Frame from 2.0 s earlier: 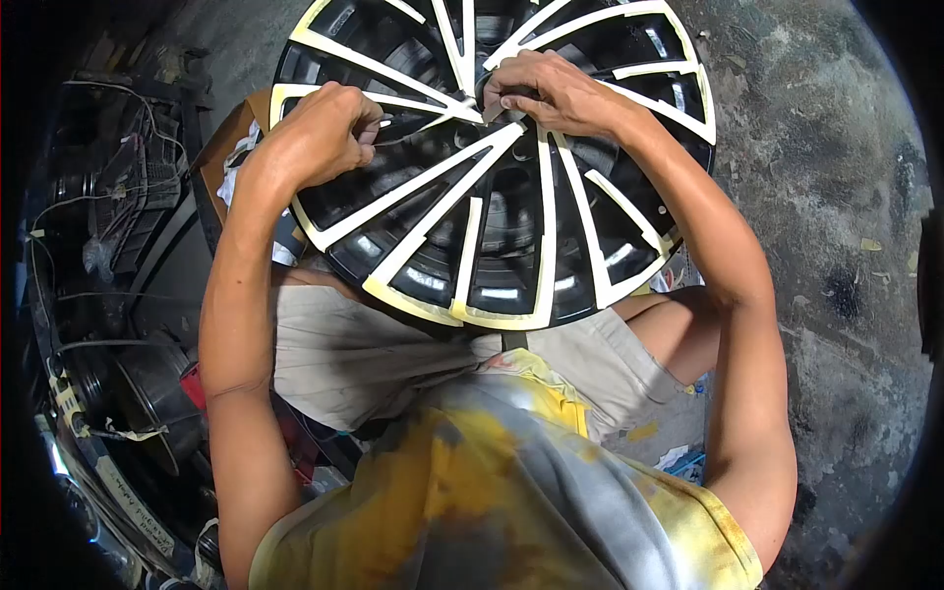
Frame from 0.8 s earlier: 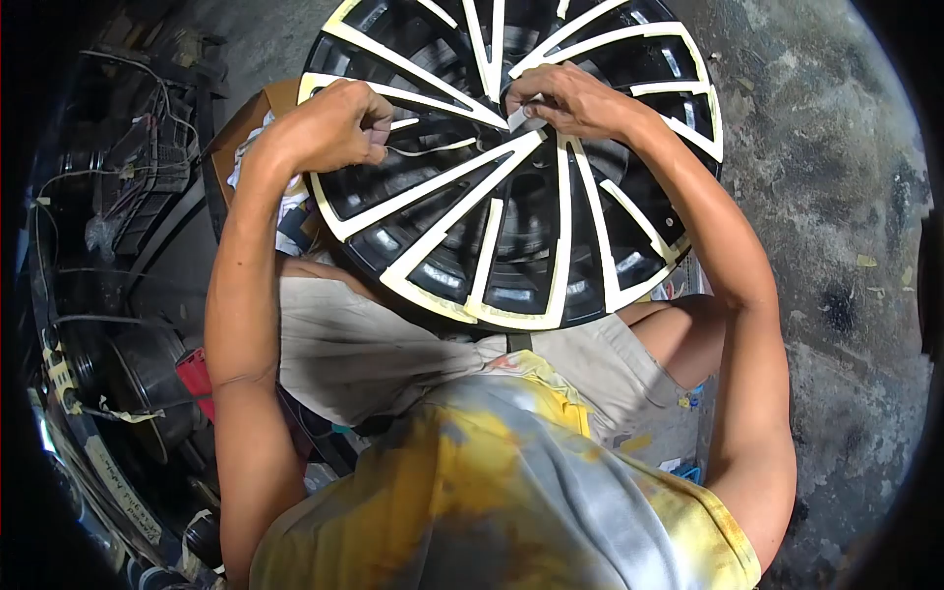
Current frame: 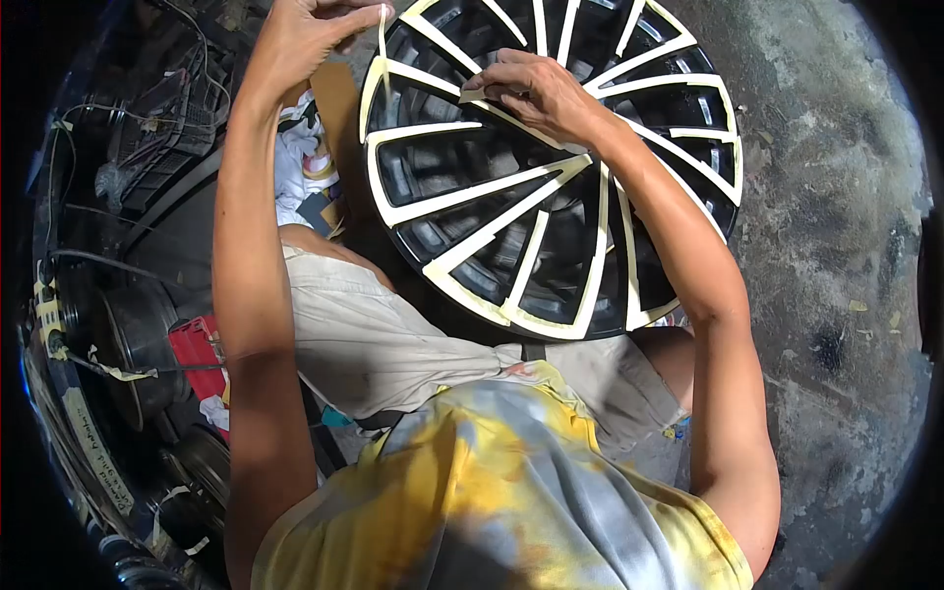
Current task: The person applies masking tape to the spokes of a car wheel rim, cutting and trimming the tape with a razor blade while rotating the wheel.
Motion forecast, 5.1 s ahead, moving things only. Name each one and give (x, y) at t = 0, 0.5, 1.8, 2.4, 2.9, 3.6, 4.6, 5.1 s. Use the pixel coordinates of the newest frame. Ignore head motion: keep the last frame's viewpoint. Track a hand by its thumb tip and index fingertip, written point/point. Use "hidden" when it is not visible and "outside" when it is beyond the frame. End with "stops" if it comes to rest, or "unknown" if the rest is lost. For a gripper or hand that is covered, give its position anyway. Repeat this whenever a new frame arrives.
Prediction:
razor blade: (472, 94) (473, 104) (630, 309) (583, 345) (536, 313) (525, 394) hidden hidden
thin offcut strip of masking tape: (385, 52) (426, 47) hidden hidden hidden hidden hidden hidden
left hand: (374, 15)/(374, 15) (388, 15)/(396, 5) (599, 152)/(611, 149) (507, 293)/(500, 272) (505, 303)/(493, 284) (513, 391)/(512, 385) (439, 76)/(418, 71) (373, 61)/(367, 81)
right hand: (493, 101)/(470, 85) (492, 103)/(472, 93) (626, 319)/(635, 328) (588, 360)/(589, 351) (540, 334)/(548, 317) (523, 396)/(530, 387) (721, 295)/(710, 296) (736, 190)/(724, 193)

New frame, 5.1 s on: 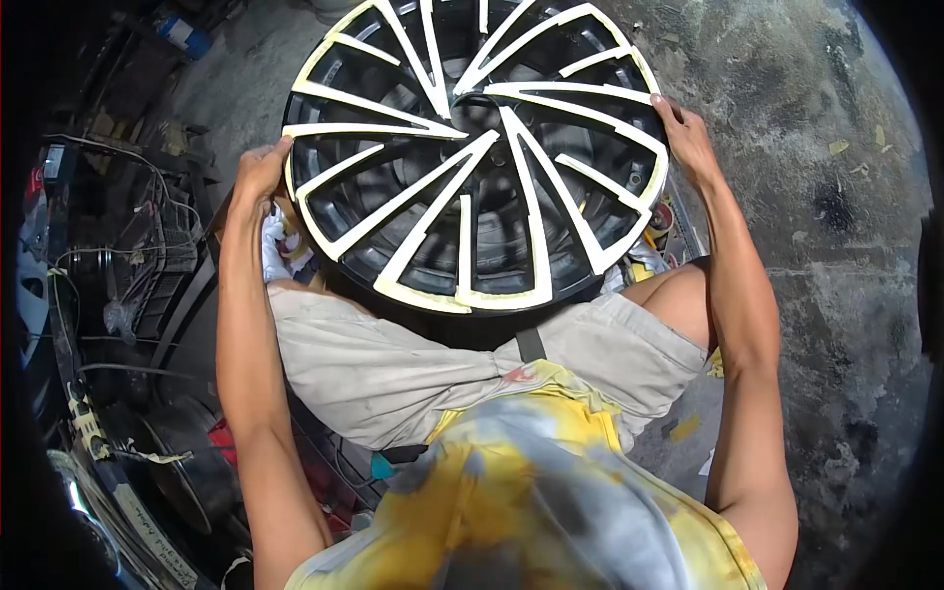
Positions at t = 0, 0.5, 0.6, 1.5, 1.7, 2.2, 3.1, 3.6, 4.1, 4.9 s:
black car wheel rim with taped spokes: (475, 140) (464, 135) (467, 137) (468, 169) stops
razor blade: hidden hidden (641, 136) (517, 255) (517, 257) (633, 161) (516, 260) stops
left hand: (288, 135)/(292, 154) (281, 81)/(282, 86) (272, 68)/(263, 69) (493, 314)/(500, 295) (495, 311)/(501, 291) (500, 312)/(508, 293) (543, 354)/(541, 343) (549, 355)/(547, 341) stops
right hand: (655, 96)/(651, 107) (659, 121)/(663, 122) (649, 156)/(641, 142) (536, 263)/(529, 250) (535, 263)/(531, 252) (642, 170)/(637, 156) (537, 266)/(527, 253) stops

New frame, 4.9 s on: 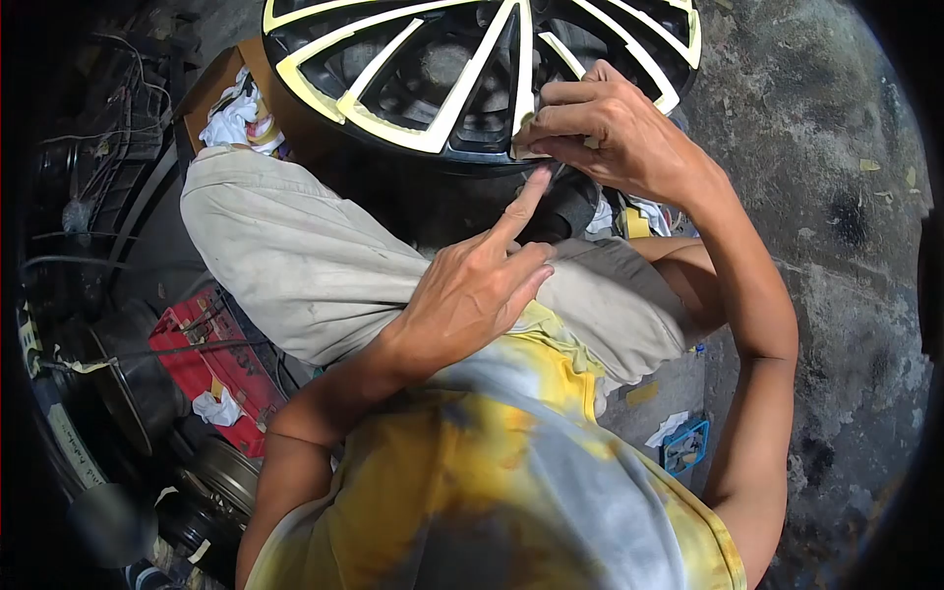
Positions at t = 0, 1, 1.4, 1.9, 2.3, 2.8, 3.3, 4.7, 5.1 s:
razor blade: (524, 146) (526, 191) (523, 150) (526, 150) (522, 150) (523, 150) (524, 150) (587, 197) hidden
left hand: (540, 274)/(541, 258) (468, 199)/(470, 203) (508, 243)/(520, 204) (514, 254)/(526, 214) (517, 255)/(529, 218) (521, 255)/(534, 224) (525, 259)/(537, 228) (499, 160)/(495, 148) (502, 123)/(494, 119)
right hand: (541, 154)/(532, 138) (553, 202)/(551, 184) (543, 168)/(539, 140) (546, 171)/(538, 145) (545, 171)/(535, 142) (543, 171)/(537, 140) (545, 171)/(536, 141) (601, 218)/(606, 209) (715, 178)/(717, 172)

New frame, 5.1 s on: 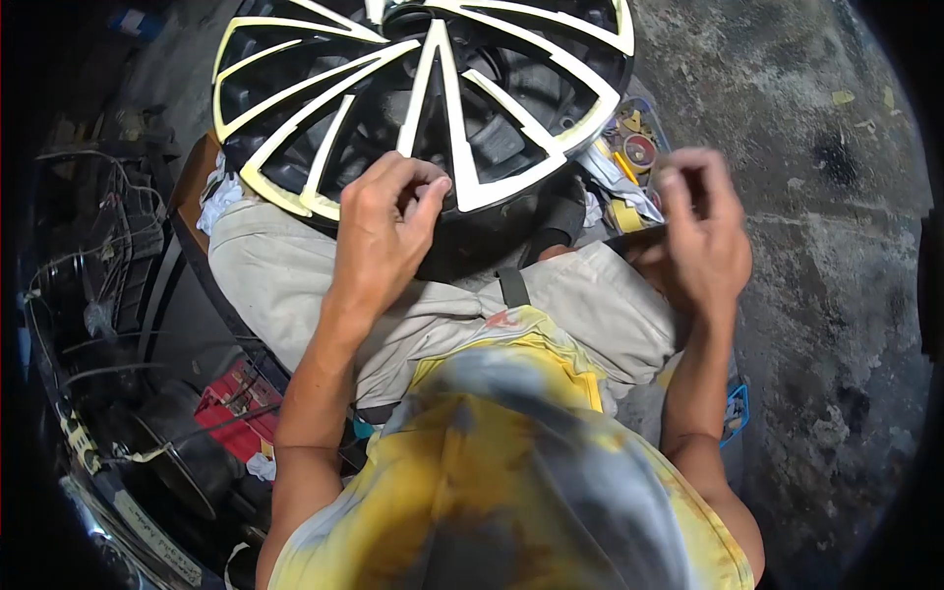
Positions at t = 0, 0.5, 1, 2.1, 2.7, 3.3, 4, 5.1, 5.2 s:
roll of narrow masking tape: hidden hidden (611, 123) (523, 301) (552, 249) (549, 243) (671, 160) hidden hidden
left hand: (442, 183)/(435, 181) (451, 209)/(437, 205) (456, 211)/(439, 199) (462, 233)/(449, 233) (457, 202)/(445, 204) (482, 204)/(433, 204) (469, 202)/(436, 213) (443, 204)/(439, 208) (443, 204)/(439, 206)
right hand: (666, 174)/(669, 165) (655, 162)/(661, 166) (605, 138)/(613, 136) (539, 349)/(542, 336) (561, 269)/(577, 263) (546, 272)/(560, 266) (669, 157)/(682, 149) (479, 220)/(473, 197) (477, 217)/(471, 192)

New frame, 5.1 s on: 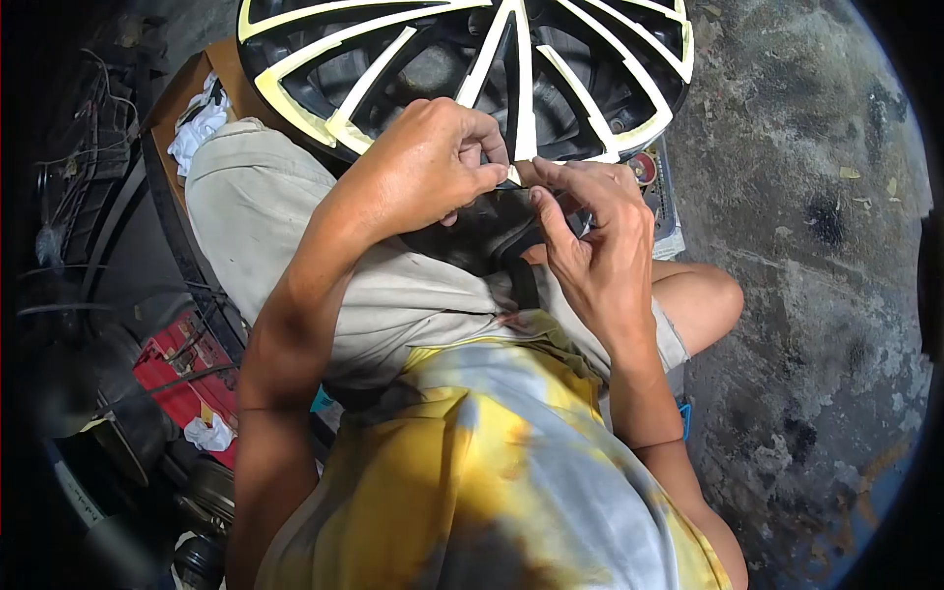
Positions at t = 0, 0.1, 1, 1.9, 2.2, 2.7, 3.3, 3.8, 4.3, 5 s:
razor blade: (527, 173) (526, 172) (520, 178) (557, 171) (532, 173) stops
left hand: (502, 170)/(491, 173) (503, 170)/(491, 170) (501, 172)/(502, 163) (499, 186)/(490, 166) (490, 231)/(465, 225) (503, 252)/(478, 252) stops
right hand: (545, 196)/(542, 171) (542, 192)/(540, 165) (544, 200)/(538, 172) (583, 183)/(576, 154) (558, 184)/(546, 158) (547, 175)/(529, 153) (543, 174)/(526, 151) (540, 176)/(524, 158) stops

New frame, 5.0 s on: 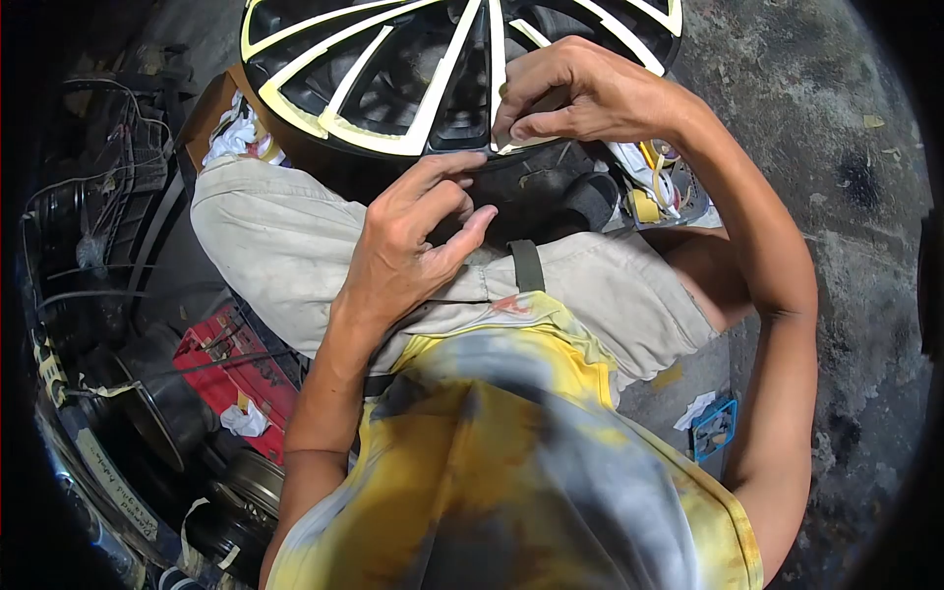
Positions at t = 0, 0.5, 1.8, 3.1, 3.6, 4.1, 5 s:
black car wheel rim with taped spokes: (460, 50) (460, 50) (460, 50) outside (456, 13) (463, 8) (463, 8)
razor blade: (503, 139) (514, 114) (649, 115) hidden hidden hidden (675, 88)
left hand: (486, 215)/(456, 217) (499, 176)/(485, 154) (569, 401)/(582, 350) outside/(296, 1) unknown
right hand: (513, 138)/(502, 128) (535, 112)/(518, 98) (660, 128)/(661, 123) (663, 65)/(651, 93) (688, 48)/(693, 60) (579, 524)/(547, 466) (691, 108)/(673, 92)

